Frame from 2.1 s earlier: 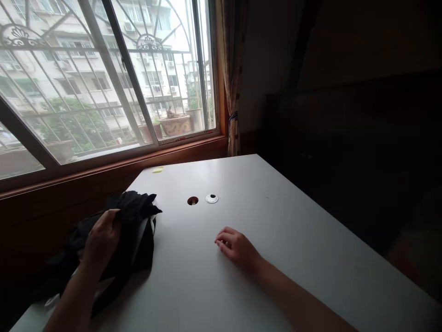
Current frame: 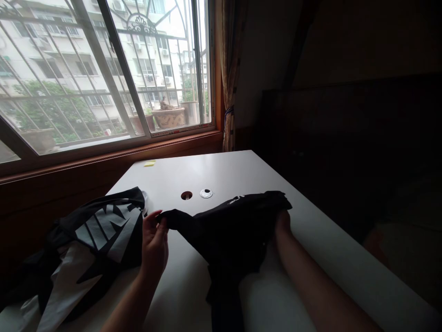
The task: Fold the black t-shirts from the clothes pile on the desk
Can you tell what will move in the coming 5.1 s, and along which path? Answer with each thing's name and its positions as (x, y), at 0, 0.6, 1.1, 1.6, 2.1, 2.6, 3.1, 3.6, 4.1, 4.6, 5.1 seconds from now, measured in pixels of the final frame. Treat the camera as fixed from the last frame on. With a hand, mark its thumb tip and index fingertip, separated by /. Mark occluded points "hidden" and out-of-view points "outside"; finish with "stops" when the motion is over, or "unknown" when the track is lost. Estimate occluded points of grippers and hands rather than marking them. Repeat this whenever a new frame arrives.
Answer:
black t-shirt with small white lettering: (231, 240) (218, 243) (219, 244) (226, 269) (217, 283) (210, 286) (224, 280) (240, 277) (237, 272) (229, 267) (246, 262)
left hand: (167, 219)/(162, 213) (153, 217)/(158, 217) (196, 238)/(200, 224) (205, 255)/(212, 256) (198, 253)/(207, 228) (188, 250)/(188, 238) (195, 261)/(203, 235) (185, 267)/(195, 243) (174, 240)/(173, 243) (167, 219)/(168, 222) (157, 224)/(158, 236)

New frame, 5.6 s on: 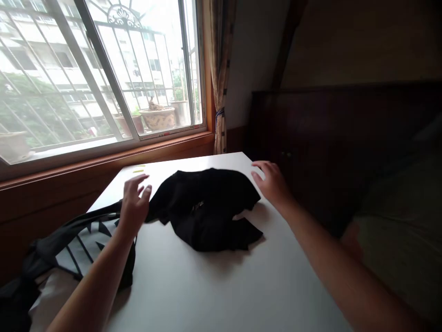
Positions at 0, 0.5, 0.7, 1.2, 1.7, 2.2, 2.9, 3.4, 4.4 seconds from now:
black t-shirt with small white lettering: (207, 207) (207, 213) (207, 217) (197, 231) (192, 235) (190, 240) (205, 262) (215, 267) (207, 253)
left hand: (151, 187)/(151, 178) (186, 248)/(188, 239) (195, 246)/(192, 225) (180, 267)/(177, 240) (169, 272)/(171, 253) (154, 277)/(152, 254) unknown
right hand: (254, 172)/(251, 168) (239, 242)/(231, 228) (226, 249)/(226, 249) (219, 269)/(216, 263) (203, 279)/(201, 278) (207, 296)/(199, 278) (270, 292)/(262, 295) (299, 277)/(295, 281) (233, 204)/(232, 194)

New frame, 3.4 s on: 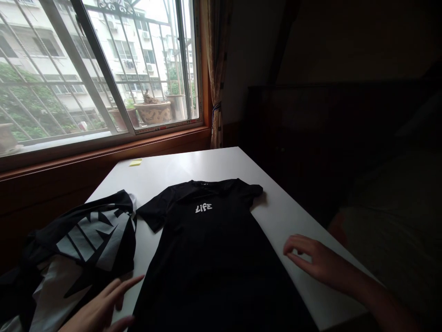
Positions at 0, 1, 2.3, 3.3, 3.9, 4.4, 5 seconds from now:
black t-shirt with small white lettering: (213, 251) (205, 242) (205, 239) (202, 236) (200, 229) stops
left hand: (134, 300)/(141, 270) (179, 203)/(172, 193) (177, 206)/(176, 198) (179, 201)/(173, 192) (175, 197)/(174, 190) (182, 253)/(189, 236) (175, 306)/(184, 291)
right hand: (289, 256)/(286, 260) (229, 195)/(229, 186) (242, 211)/(237, 201) (230, 193)/(226, 188) (231, 195)/(228, 188) (248, 224)/(242, 219) (261, 254)/(258, 247)

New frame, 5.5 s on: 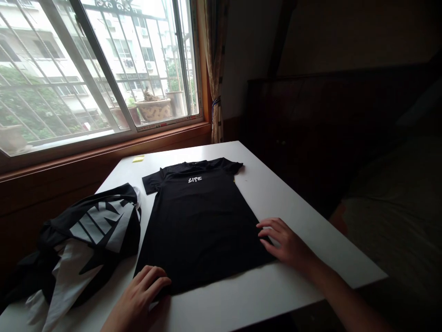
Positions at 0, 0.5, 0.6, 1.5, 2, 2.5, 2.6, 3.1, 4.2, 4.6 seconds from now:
left hand: (164, 293)/(173, 286) (165, 288)/(169, 293) (166, 287)/(168, 293) (165, 287)/(167, 290) (183, 265)/(186, 269) (245, 204)/(244, 207) (248, 202)/(247, 206) (254, 202)/(249, 205) (254, 200)/(251, 203) (250, 202)/(251, 200)
right hand: (264, 242)/(259, 240) (232, 281)/(228, 271) (230, 274)/(228, 273) (263, 249)/(252, 249) (287, 248)/(280, 245) (292, 249)/(285, 247) (293, 249)/(286, 247) (296, 254)/(287, 252) (290, 249)/(289, 252) (293, 257)/(283, 252)

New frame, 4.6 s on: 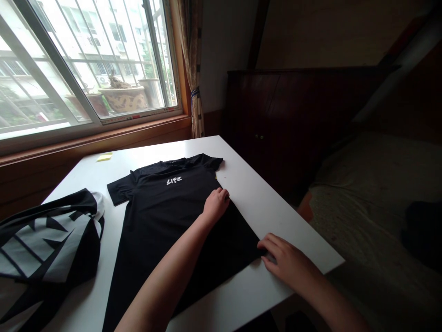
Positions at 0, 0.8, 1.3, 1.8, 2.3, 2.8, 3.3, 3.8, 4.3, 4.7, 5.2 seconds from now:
left hand: (228, 200)/(228, 198) (239, 215)/(244, 211) (249, 216)/(246, 219) (250, 216)/(250, 215) (252, 214)/(248, 210) (252, 213)/(246, 208) (252, 213)/(245, 208) (248, 213)/(250, 212) (249, 211)/(246, 213) (250, 210)/(248, 210) (250, 209)/(253, 209)
right hand: (267, 255)/(259, 251) (274, 248)/(270, 246) (279, 249)/(275, 244) (282, 246)/(277, 244) (282, 245)/(276, 245) (271, 238)/(267, 238) (274, 242)/(273, 245) (278, 242)/(276, 244) (278, 245)/(276, 246) (263, 231)/(262, 229) (267, 234)/(265, 235)

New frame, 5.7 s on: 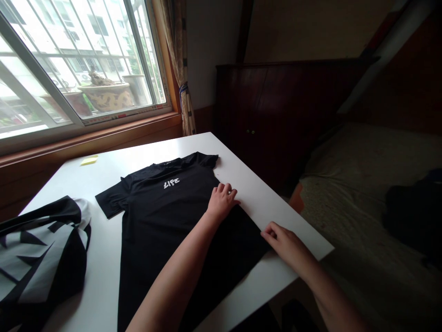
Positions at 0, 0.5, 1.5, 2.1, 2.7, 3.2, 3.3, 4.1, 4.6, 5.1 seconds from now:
black t-shirt with small white lettering: (177, 229) (177, 229) (178, 228) (178, 228) (178, 230) (180, 230) (179, 231) (184, 232) (169, 228) (165, 221)
left hand: (239, 202)/(235, 195) (226, 203)/(228, 195) (230, 209)/(235, 199) (234, 209)/(238, 199) (236, 213)/(240, 204) (243, 223)/(250, 213) (243, 223)/(251, 214) (166, 195)/(162, 187) (148, 191)/(146, 184) (142, 185)/(142, 179)
right hand: (264, 232)/(267, 238) (268, 236)/(276, 239) (241, 204)/(241, 206) (251, 213)/(251, 214) (263, 225)/(263, 228) (264, 227)/(264, 229) (264, 227)/(264, 229) (259, 227)/(260, 230) (239, 231)/(240, 235) (233, 234)/(233, 236)

